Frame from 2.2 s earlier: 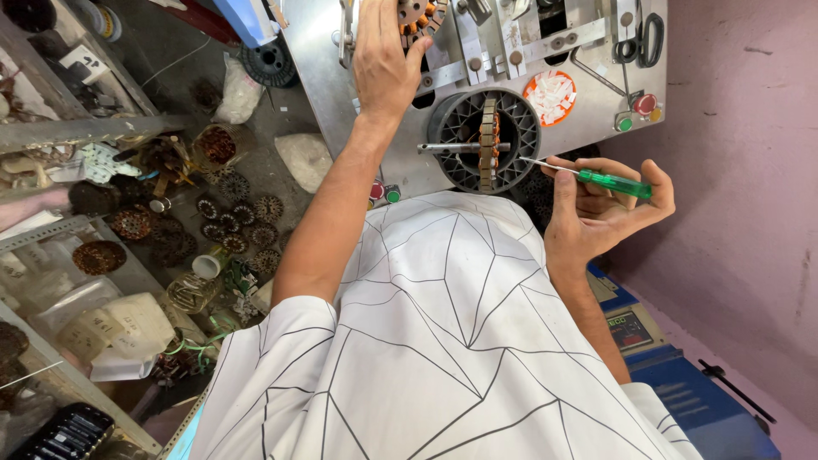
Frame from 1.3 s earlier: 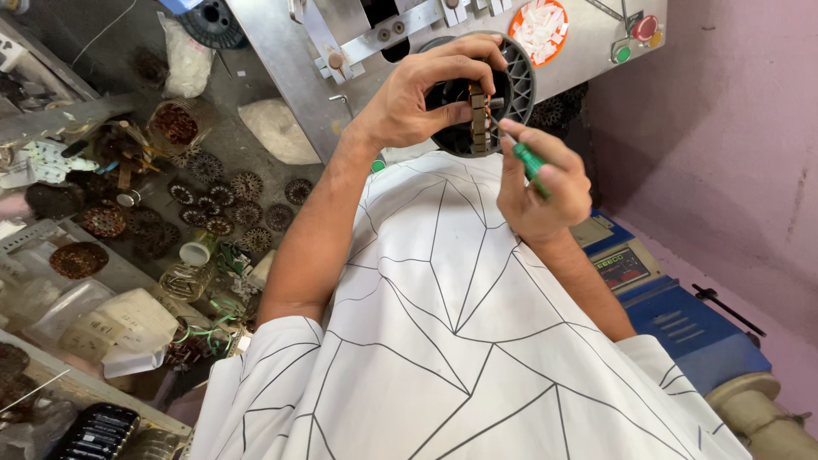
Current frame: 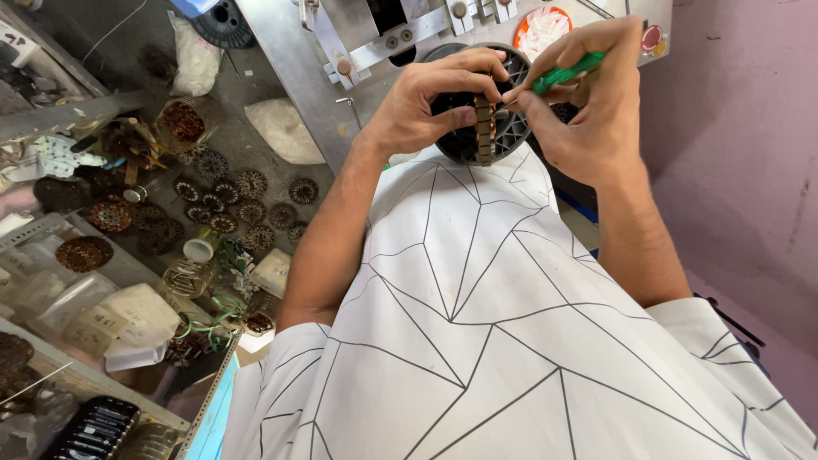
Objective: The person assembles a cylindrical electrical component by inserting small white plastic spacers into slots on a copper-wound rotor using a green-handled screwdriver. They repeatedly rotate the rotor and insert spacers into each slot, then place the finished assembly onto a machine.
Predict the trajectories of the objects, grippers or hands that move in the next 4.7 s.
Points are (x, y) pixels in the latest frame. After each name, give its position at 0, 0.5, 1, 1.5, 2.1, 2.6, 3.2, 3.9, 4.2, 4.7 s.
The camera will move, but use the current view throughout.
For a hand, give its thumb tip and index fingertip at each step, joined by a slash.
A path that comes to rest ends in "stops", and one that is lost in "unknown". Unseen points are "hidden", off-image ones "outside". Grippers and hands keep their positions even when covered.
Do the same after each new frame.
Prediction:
green-handled screwdriver: (547, 82) (575, 97) (597, 56) hidden hidden (589, 85) (563, 106) (563, 121) (558, 129) (566, 130)
copper-wound rotor with steel shaft: (484, 124) (490, 120) (505, 104) (506, 104) (506, 109) (491, 110) stops
small white plastic spacer: hidden hidden hidden hidden (559, 44) (540, 69) (512, 103) (508, 113) (509, 117) (521, 104)
left hand: (482, 124)/(493, 98) (484, 123)/(500, 95) (478, 95)/(501, 57) (480, 93)/(503, 55) (480, 94)/(500, 57) (511, 94)/(514, 69) (502, 111)/(496, 100) (499, 122)/(500, 102) (499, 124)/(500, 108) (479, 119)/(494, 60)
right hand: (523, 91)/(576, 69) (551, 97)/(600, 89) (578, 54)/(581, 37) (562, 56)/(570, 49) (557, 49)/(562, 42) (543, 74)/(565, 65) (518, 104)/(528, 90) (520, 114)/(525, 101) (514, 123)/(525, 106) (524, 110)/(535, 98)

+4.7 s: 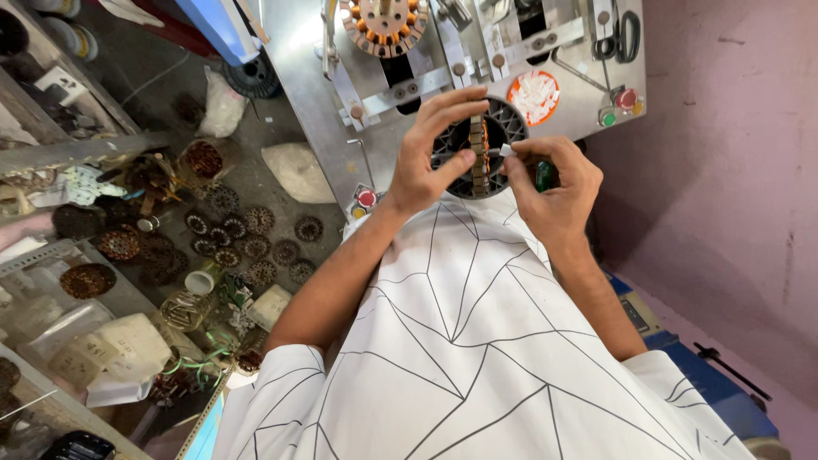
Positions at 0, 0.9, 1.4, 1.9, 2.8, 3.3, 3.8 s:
green-handled screwdriver: (544, 175) (523, 177) (515, 172) (522, 157) (514, 169) (535, 150) (536, 147)
copper-wound rotor with steel shaft: (479, 151) (478, 151) (473, 150) (467, 153) (466, 153) (467, 156) (465, 163)
small white plastic spacer: (506, 151) (493, 149) (489, 148) hidden hidden hidden hidden
left hand: (469, 161)/(483, 114) (479, 155)/(490, 129) (475, 152)/(486, 127) (473, 150)/(480, 129) (471, 149)/(482, 128) (476, 156)/(486, 130) (473, 170)/(489, 136)
right hand: (509, 157)/(518, 147) (497, 154)/(501, 149) stops

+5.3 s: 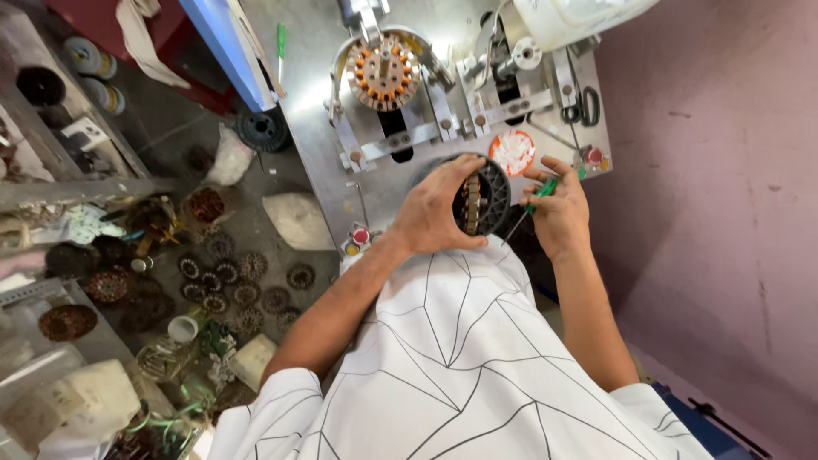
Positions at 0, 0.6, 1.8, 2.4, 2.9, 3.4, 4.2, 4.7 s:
green-handled screwdriver: (539, 195) (550, 203) (527, 235) (555, 194) (517, 198) (571, 172) (562, 166) (540, 191)
copper-wound rotor with steel shaft: (472, 203) (477, 197) (491, 196) (490, 197) (491, 202) (496, 196) (485, 196) (485, 196)
small white plastic spacer: hidden hidden hidden hidden hidden hidden (541, 158) (502, 178)
left hand: (484, 244)/(482, 162) (487, 230)/(485, 159) (485, 205)/(496, 182) (482, 199)/(497, 180) (486, 200)/(495, 183) (481, 203)/(500, 183) (476, 173)/(484, 157) (418, 137)/(399, 109)
right hand: (533, 201)/(544, 164) (536, 200)/(583, 185) (507, 216)/(541, 239) (529, 190)/(578, 190) (499, 197)/(526, 195) (559, 162)/(557, 152) (539, 159)/(548, 159) (496, 182)/(513, 173)

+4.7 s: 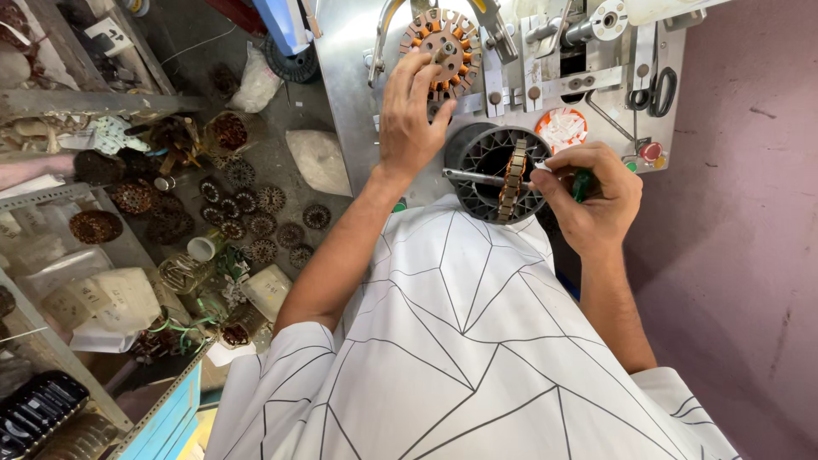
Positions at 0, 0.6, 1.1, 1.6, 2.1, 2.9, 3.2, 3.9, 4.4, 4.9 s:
green-handled screwdriver: (580, 187) (585, 191) (588, 195) (590, 198) (575, 212) (576, 214) (573, 221) (587, 234) (577, 233) (576, 216)
copper-wound rotor with steel shaft: (513, 180) (513, 180) (513, 180) (513, 180) (513, 180) (513, 180) (513, 180) (513, 180) (513, 180) (530, 183)
small white plastic spacer: (541, 166) (549, 170) (553, 174) (549, 174) (534, 180) (538, 190) (540, 198) (542, 205) (539, 200) (545, 183)
left hand: (454, 103)/(439, 69) (458, 90)/(436, 57) (457, 79)/(434, 45) (454, 69)/(434, 38) (531, 186)/(530, 169) (524, 186)/(529, 178) (532, 198)/(536, 190) (538, 208)/(541, 195) (535, 200)/(538, 190) (516, 181)/(548, 147)
right hand: (533, 169)/(554, 163) (544, 172)/(560, 169) (547, 175)/(564, 171) (550, 179)/(562, 174) (545, 182)/(551, 173) (545, 192)/(554, 188) (547, 199)/(557, 196) (549, 210)/(557, 200) (542, 203)/(555, 197) (547, 190)/(558, 182)

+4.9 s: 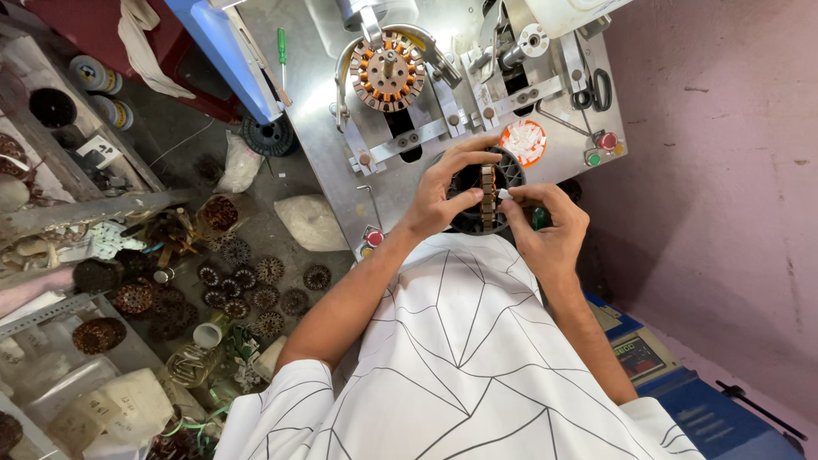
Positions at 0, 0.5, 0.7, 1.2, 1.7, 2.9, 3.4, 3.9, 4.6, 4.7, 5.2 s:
green-handled screwdriver: (539, 218) (536, 218) (534, 217) (524, 219) (518, 213) (535, 191) (528, 188) (528, 190) (517, 198) (517, 199) (527, 190)
copper-wound rotor with steel shaft: (488, 197) (489, 178) (488, 174) (480, 175) (468, 174) (445, 185) (421, 194) (416, 193) (422, 190) (422, 191) (429, 193)
left hand: (477, 198)/(497, 161) (475, 202)/(501, 167) (482, 200)/(494, 174) (482, 196)/(494, 176) (486, 194)/(491, 177) (476, 208)/(491, 176) (468, 212)/(488, 177) (467, 213)/(485, 175) stops
right hand: (508, 200)/(515, 191) (504, 200)/(510, 193) (503, 198)/(509, 193) (502, 199)/(503, 193) stops

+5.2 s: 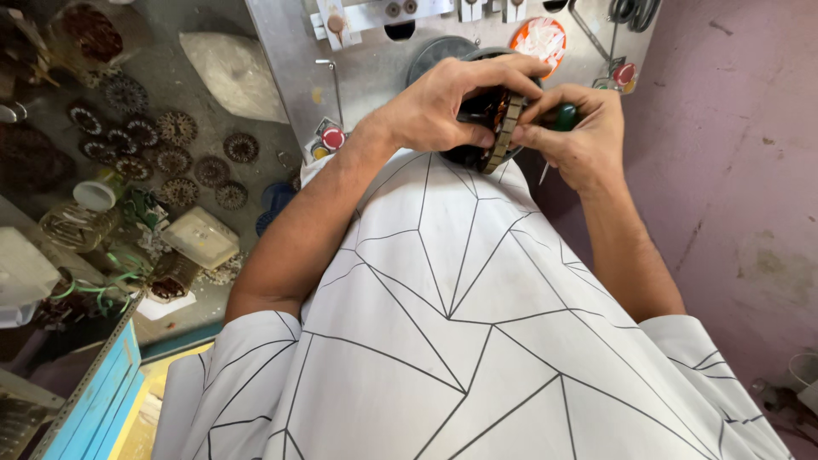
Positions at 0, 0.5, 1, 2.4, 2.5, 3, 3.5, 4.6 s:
green-handled screwdriver: (561, 123) (531, 128) (604, 110) (609, 134) (607, 132) (634, 138) (587, 162) (621, 99)
copper-wound rotor with steel shaft: (504, 130) (500, 135) (503, 125) (551, 115) (550, 108) (532, 112) (535, 114) (537, 108)
left hand: (481, 147)/(530, 98) (489, 136)/(520, 94) (502, 179)/(544, 86) (530, 113)/(581, 75) (524, 111)/(583, 59) (518, 116)/(552, 74) (521, 116)/(553, 78) (532, 108)/(552, 79)
right hand: (515, 131)/(527, 121) (504, 136)/(513, 122) (617, 108)/(645, 86) (590, 127)/(659, 121) (587, 128)/(657, 122) (600, 130)/(692, 129) (567, 140)/(620, 169) (586, 97)/(674, 76)

